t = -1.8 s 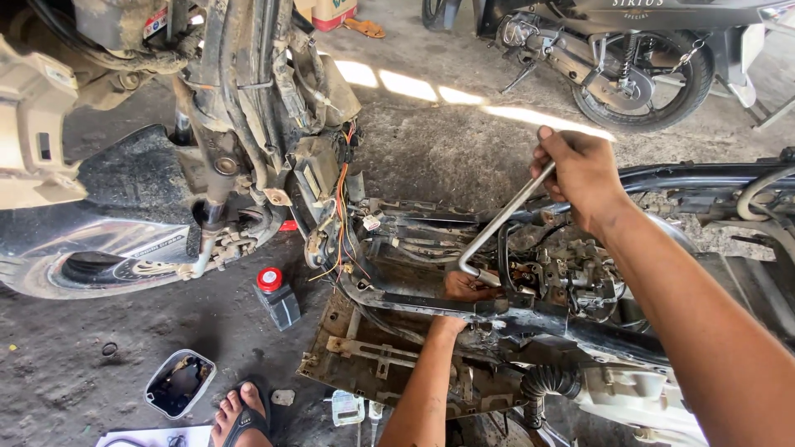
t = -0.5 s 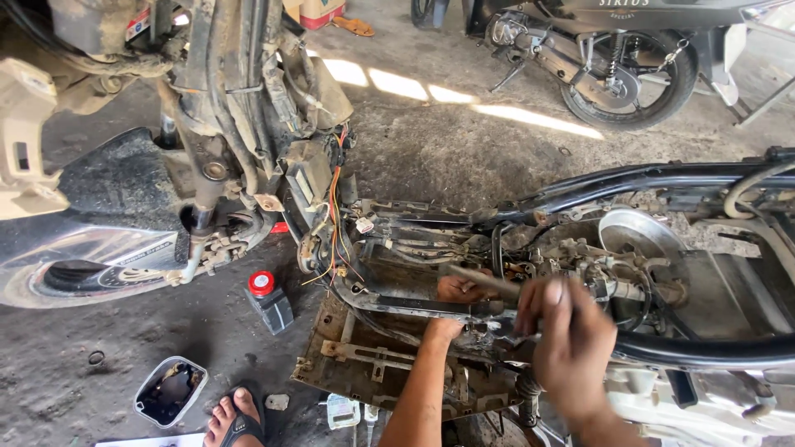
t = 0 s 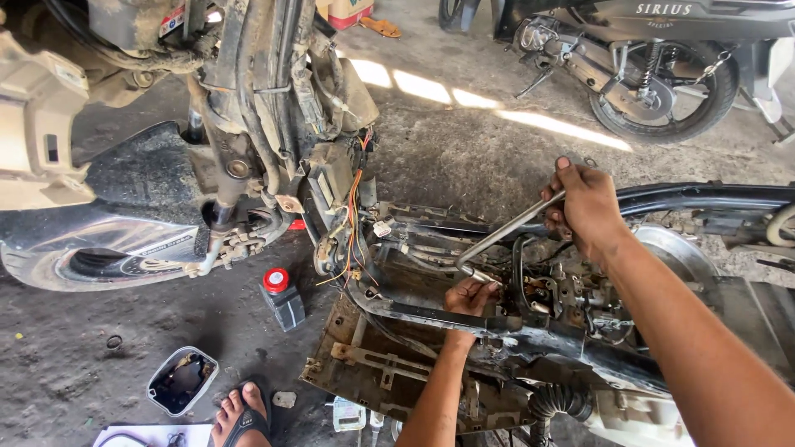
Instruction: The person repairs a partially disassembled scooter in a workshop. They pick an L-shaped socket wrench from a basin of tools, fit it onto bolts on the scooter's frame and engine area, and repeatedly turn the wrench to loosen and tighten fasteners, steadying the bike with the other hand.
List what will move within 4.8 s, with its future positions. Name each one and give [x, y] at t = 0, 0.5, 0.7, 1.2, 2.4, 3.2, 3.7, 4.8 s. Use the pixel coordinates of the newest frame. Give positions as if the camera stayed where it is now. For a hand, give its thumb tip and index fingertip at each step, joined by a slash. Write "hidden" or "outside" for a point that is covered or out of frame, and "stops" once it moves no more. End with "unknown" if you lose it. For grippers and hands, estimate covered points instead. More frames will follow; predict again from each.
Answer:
L-shaped metal socket wrench: [509, 226] [503, 220] [499, 216] [503, 227] [499, 252] [500, 256] [483, 328] [525, 212]
left hand: [492, 286]/[492, 280] [501, 290]/[499, 282] [503, 291]/[500, 285] [506, 286]/[500, 286] [485, 310]/[490, 305] [490, 309]/[485, 300] [493, 314]/[488, 303] [503, 273]/[505, 265]
right hand: [561, 158]/[556, 187] [549, 150]/[536, 161] [536, 150]/[525, 160] [553, 158]/[542, 179] [548, 183]/[537, 215] [557, 182]/[561, 219] [537, 353]/[510, 386] [603, 109]/[594, 159]

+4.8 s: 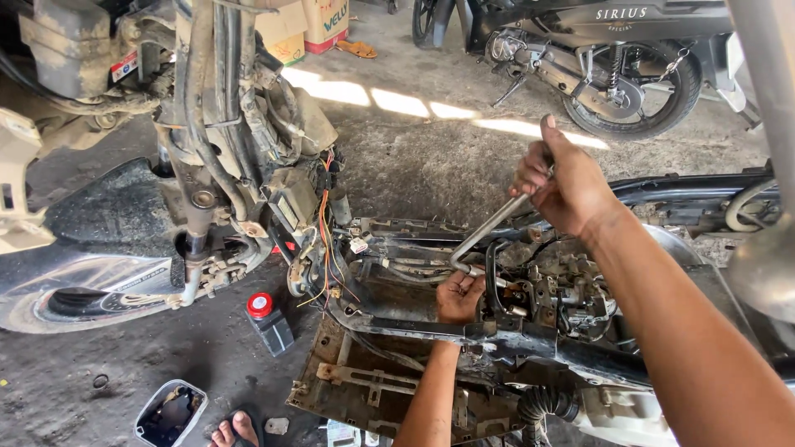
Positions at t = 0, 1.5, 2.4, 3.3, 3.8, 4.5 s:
L-shaped metal socket wrench: [496, 220] [490, 250] [494, 261] [491, 291] [475, 238] [466, 225]
left hand: [484, 280]/[485, 272] [485, 309]/[484, 295] [488, 312]/[477, 297] [484, 311]/[481, 308] [471, 293]/[465, 281] [479, 294]/[474, 285]
right hand: [554, 117]/[550, 166] [545, 149]/[545, 199] [560, 166]/[559, 215] [562, 245]/[552, 295] [521, 154]/[526, 190] [494, 142]/[491, 166]

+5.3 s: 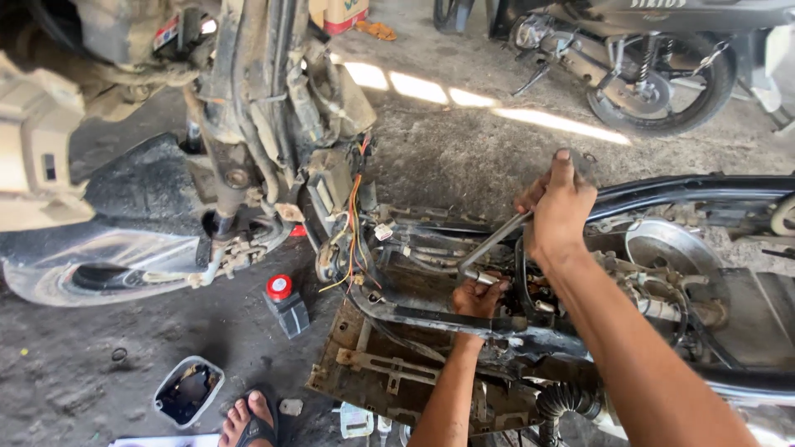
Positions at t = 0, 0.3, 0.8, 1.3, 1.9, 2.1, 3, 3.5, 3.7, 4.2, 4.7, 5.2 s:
L-shaped metal socket wrench: [502, 232] [511, 224] [677, 258] outside outside outside outside outside outside [756, 310] [521, 217] [510, 212]
left hand: [506, 283]/[501, 277] [500, 271]/[496, 263] [488, 298]/[488, 298] [465, 285]/[462, 277] [461, 276]/[464, 269] [466, 277]/[472, 271] [469, 282]/[470, 273] [470, 286]/[469, 279] [465, 275]/[467, 278] [495, 275]/[496, 261] [503, 280]/[503, 266] [510, 282]/[510, 274]
right hand: [567, 149]/[555, 182] [593, 137]/[577, 169] outside/[785, 218] outside outside outside outside outside outside outside [625, 123]/[601, 165] [572, 104]/[569, 144]

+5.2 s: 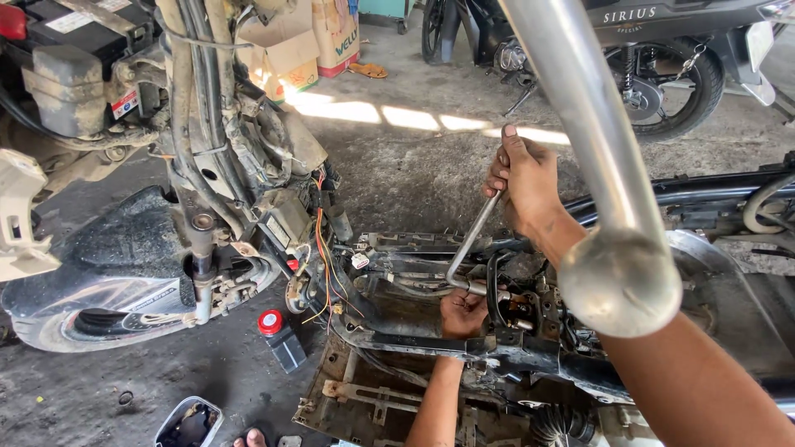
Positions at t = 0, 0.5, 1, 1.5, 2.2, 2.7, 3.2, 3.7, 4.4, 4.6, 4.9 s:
L-shaped metal socket wrench: [476, 228] [491, 232] [492, 249] [492, 260] [464, 251] [464, 245] [464, 256] [476, 270] [466, 292] [470, 281] [463, 254]
left hand: [492, 296]/[492, 288] [490, 291]/[493, 282] [491, 292]/[495, 284] [489, 294]/[490, 293] [480, 305]/[477, 304] [478, 306]/[476, 302] [483, 306]/[481, 302] [484, 308]/[482, 304] [480, 309]/[478, 306] stops
right hand: [507, 124]/[510, 161] [536, 118]/[536, 163] [554, 152]/[546, 200] [558, 185]/[543, 237] [490, 149]/[495, 187] [487, 143]/[491, 176] [477, 157]/[490, 194] [513, 180]/[513, 224] [501, 230]/[499, 277] [504, 204]/[504, 249] [485, 154]/[491, 190]

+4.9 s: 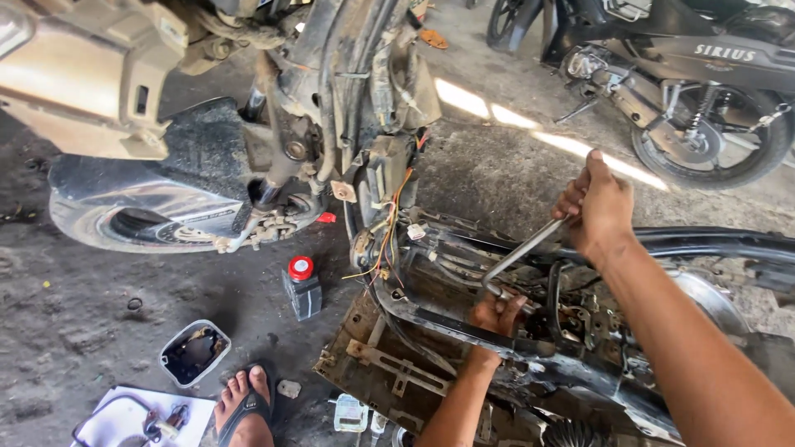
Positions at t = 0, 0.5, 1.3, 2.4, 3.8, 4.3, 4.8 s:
L-shaped metal socket wrench: [528, 245] [520, 231] [514, 225] [532, 280] [531, 266] [535, 231] [542, 260]
left hand: [519, 298]/[515, 299] [524, 300]/[518, 302] [523, 297]/[520, 302] [508, 293]/[515, 292] [501, 286]/[507, 284] [506, 286]/[509, 281] [513, 290]/[518, 282]
right hand: [595, 151]/[593, 188] [569, 144]/[563, 167] [567, 146]/[554, 169] [628, 223]/[605, 276] [623, 205]/[605, 253] [617, 130]/[614, 172] [632, 188]/[633, 241]

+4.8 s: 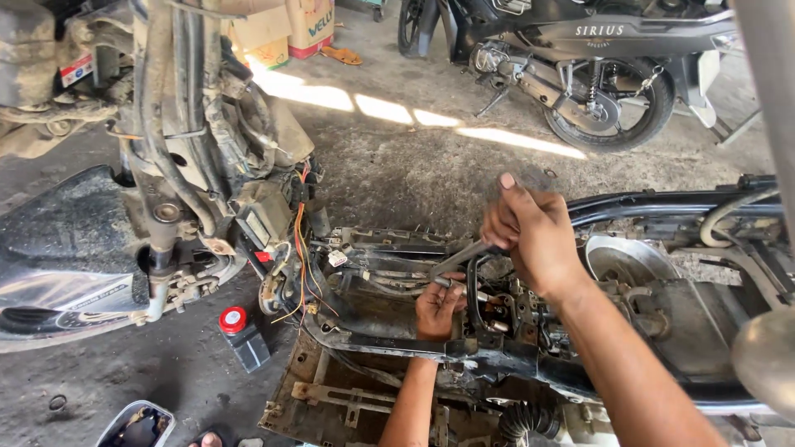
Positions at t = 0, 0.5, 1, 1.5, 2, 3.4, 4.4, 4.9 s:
L-shaped metal socket wrench: [467, 253] [469, 277] [468, 285] [463, 287] [455, 262] [457, 274] [466, 270] [469, 243]
left hand: [457, 286]/[461, 276] [458, 288]/[462, 278] [460, 292]/[463, 273] [458, 294]/[459, 282] [449, 323]/[445, 313] [449, 328]/[442, 317] [449, 323]/[451, 310] [468, 320]/[462, 298]
right hand: [512, 174]/[525, 223] [544, 223]/[535, 275] [538, 265]/[527, 313] [526, 249]/[524, 301] [493, 167]/[500, 201] [503, 184]/[503, 221] [524, 181]/[534, 217] [518, 138]/[524, 166]

